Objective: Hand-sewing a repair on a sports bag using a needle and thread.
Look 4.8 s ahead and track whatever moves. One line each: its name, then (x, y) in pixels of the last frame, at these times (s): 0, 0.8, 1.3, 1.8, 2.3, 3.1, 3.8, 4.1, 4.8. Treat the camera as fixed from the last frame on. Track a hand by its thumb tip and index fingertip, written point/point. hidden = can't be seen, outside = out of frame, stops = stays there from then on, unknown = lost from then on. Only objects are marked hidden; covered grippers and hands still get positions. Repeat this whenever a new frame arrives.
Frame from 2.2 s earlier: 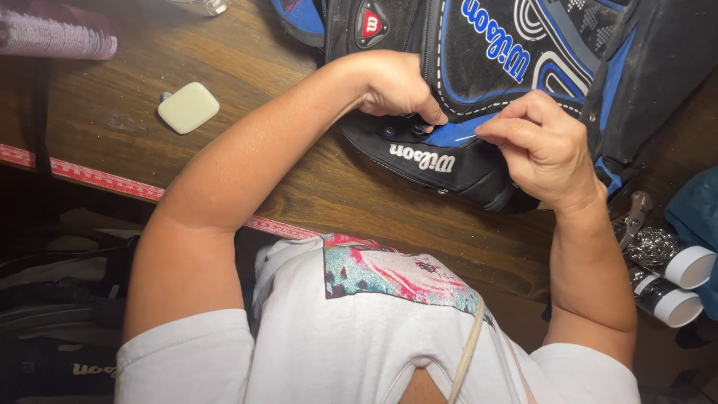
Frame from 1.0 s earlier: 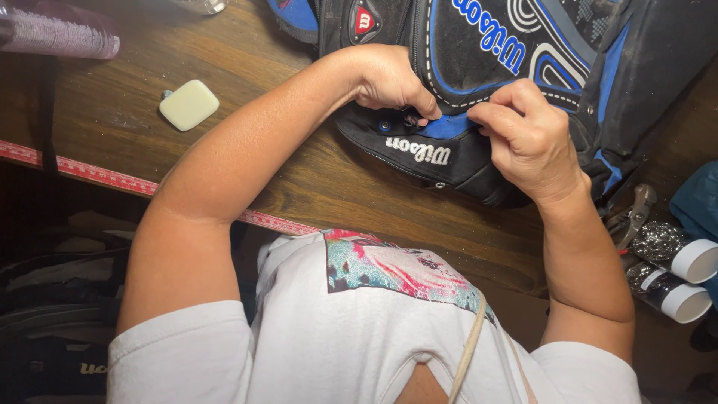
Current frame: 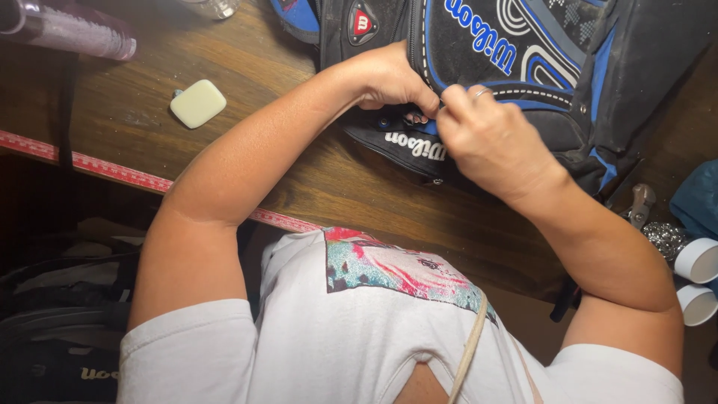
black and blue Wilson sports bag: (514, 70) (513, 64) (510, 60) (512, 65) (513, 73) (510, 83) (513, 83) (508, 83) (499, 82)
sewing needle with thread: (439, 108) (450, 115) (448, 117) (462, 113) (450, 118) hidden hidden hidden (447, 143)
left hand: (434, 117)/(431, 90) (432, 122)/(433, 109) (437, 123)/(453, 82) (434, 117)/(435, 107) (432, 121)/(431, 109) (432, 119)/(433, 108) (436, 126)/(449, 93) (430, 127)/(449, 85) (419, 122)/(426, 97)
right hand: (453, 122)/(455, 123) (456, 105)/(457, 109) (455, 110)/(458, 109) (469, 105)/(471, 109) (463, 111)/(467, 121) (430, 120)/(438, 147) outside/(468, 399) (467, 330)/(418, 344) (457, 144)/(458, 148)

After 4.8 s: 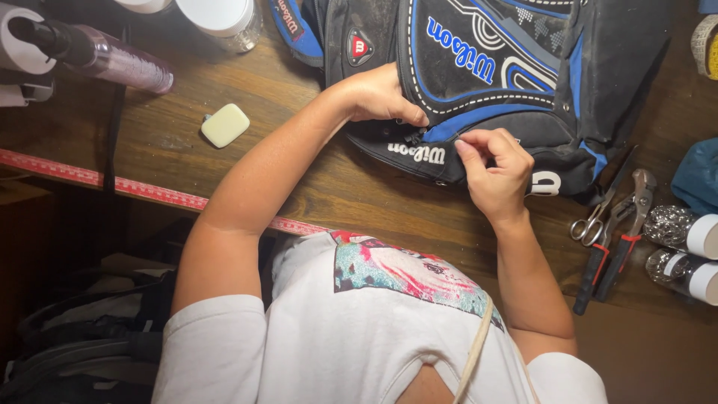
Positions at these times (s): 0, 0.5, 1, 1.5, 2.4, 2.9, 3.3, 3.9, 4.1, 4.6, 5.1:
sewing needle with thread: (453, 139) (448, 132) (442, 127) (441, 127) (442, 127) (439, 125) stops
left hand: (425, 124)/(429, 102) (418, 118)/(413, 109) (420, 128)/(427, 99) (416, 127)/(415, 123) (417, 126)/(409, 124) (418, 132)/(421, 124) (419, 125)/(410, 125) (420, 126)/(415, 121) (420, 126)/(412, 122) (425, 127)/(429, 122) (424, 128)/(436, 110)
right hand: (462, 139)/(464, 143) (461, 126)/(456, 129) (461, 126)/(455, 131) (464, 126)/(453, 133) (464, 125)/(454, 133) (472, 139)/(459, 146) (452, 121)/(447, 125) (447, 116)/(445, 120) (449, 118)/(446, 120) (447, 118)/(447, 116) (437, 120)/(443, 119)

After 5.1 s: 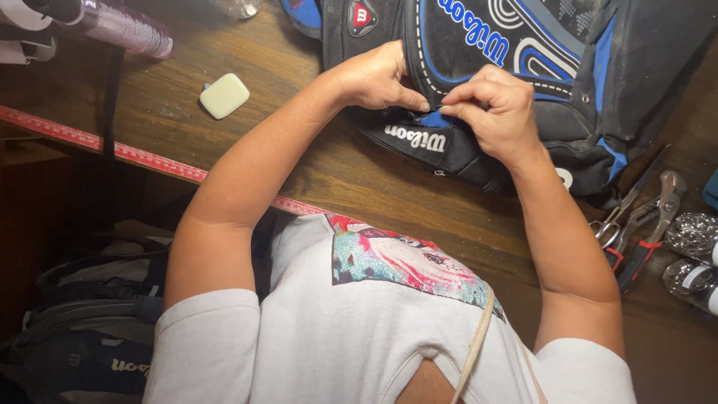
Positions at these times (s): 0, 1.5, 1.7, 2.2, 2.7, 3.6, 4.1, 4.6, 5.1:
black and blue Wilson sports bag: (508, 63) (507, 68) (505, 68) (503, 69) (500, 70) (499, 77) (498, 78) stops
sewing needle with thread: (439, 107) (407, 100) hidden hidden hidden (398, 159) (359, 136) (342, 150) (382, 154)
left hand: (428, 111)/(442, 92) (402, 118)/(416, 106) (405, 113)/(416, 108) (416, 104)/(413, 94) (417, 110)/(403, 103) (410, 115)/(383, 105) (403, 113)/(407, 109) (398, 113)/(404, 111) (394, 126)/(388, 100)
right hand: (442, 102)/(447, 101) (442, 101)/(426, 112) (414, 108)/(403, 106) (425, 247)/(423, 244) (454, 230)/(463, 225) (404, 161)/(404, 166) (363, 132)/(358, 138) (347, 143)/(342, 153) (409, 180)/(403, 185)

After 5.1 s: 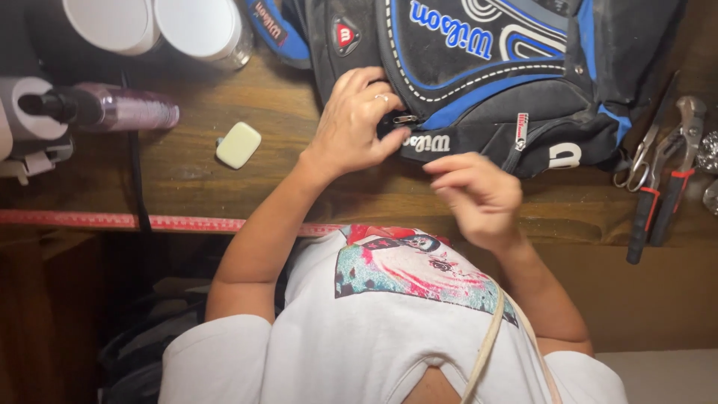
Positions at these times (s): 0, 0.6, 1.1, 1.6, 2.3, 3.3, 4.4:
sewing needle with thread: (404, 163) (450, 156) (430, 159) (434, 161) (421, 173) hidden (605, 263)
left hand: (406, 132)/(395, 110) (405, 109)/(407, 93) (404, 116)/(381, 105) (434, 100)/(377, 101) (416, 109)/(393, 109) (416, 115)/(413, 83) (409, 116)/(409, 119)
right hand: (439, 182)/(435, 189) (449, 158)/(460, 161) (427, 160)/(436, 146) (436, 166)/(439, 160) (420, 183)/(427, 194) (477, 161)/(487, 175) (612, 275)/(613, 261)

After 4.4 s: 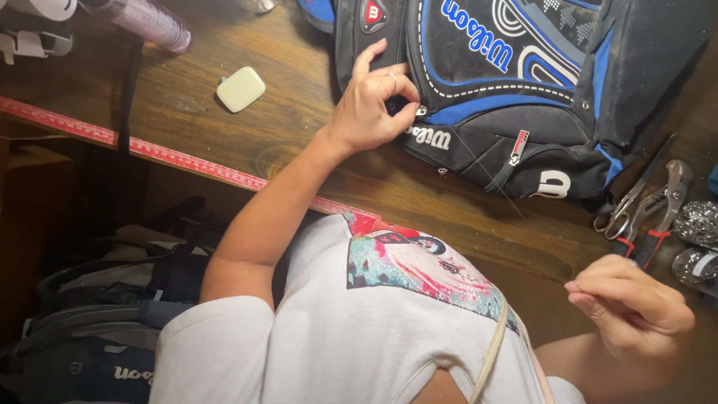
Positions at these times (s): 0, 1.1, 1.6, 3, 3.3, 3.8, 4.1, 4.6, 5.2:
sewing needle with thread: (567, 285) hidden (466, 113) (428, 109) (427, 107) (425, 107) (424, 108) (420, 108) (426, 109)
left hand: (413, 103)/(412, 106) (439, 118)/(424, 96) (427, 114)/(420, 88) (416, 97)/(409, 84) (416, 96)/(411, 86) (416, 95)/(409, 87) (414, 95)/(408, 88) (411, 95)/(406, 89) (412, 88)/(406, 87)
right hand: (570, 298)/(575, 285) outside (476, 104)/(481, 100) (437, 113)/(440, 115) (434, 113)/(437, 114) (431, 112)/(431, 112) (430, 114)/(430, 115) (426, 112)/(428, 116) (434, 116)/(435, 118)

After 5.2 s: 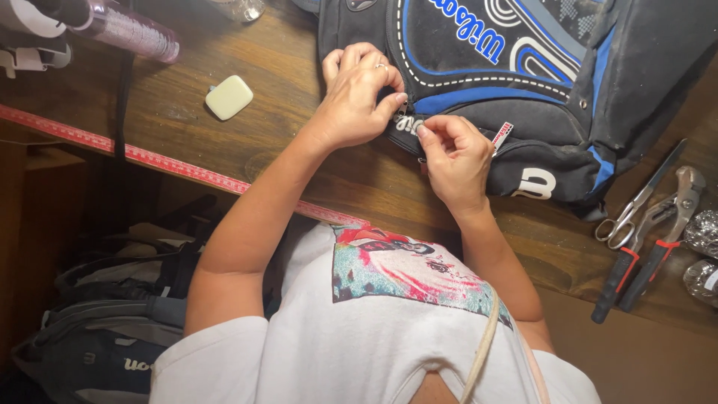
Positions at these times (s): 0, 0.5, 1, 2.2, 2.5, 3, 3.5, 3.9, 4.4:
sewing needle with thread: (415, 120) (411, 118) (408, 115) (412, 105) (417, 99) (417, 100) (415, 104) (420, 102) (455, 100)
left hand: (403, 99)/(397, 97) (401, 103)/(398, 97) (404, 103)/(398, 98) (400, 95)/(408, 97) (408, 116)/(396, 87) (397, 88)/(387, 94) (416, 63)/(395, 89) (426, 72)/(401, 75) (417, 103)/(400, 111)
right hand: (424, 127)/(424, 130) (417, 126)/(416, 130) (415, 124)/(416, 128) (418, 106)/(417, 109) (423, 102)/(423, 108) (425, 105)/(427, 111) (423, 112)/(424, 113) (430, 109)/(427, 112) (460, 111)/(459, 101)

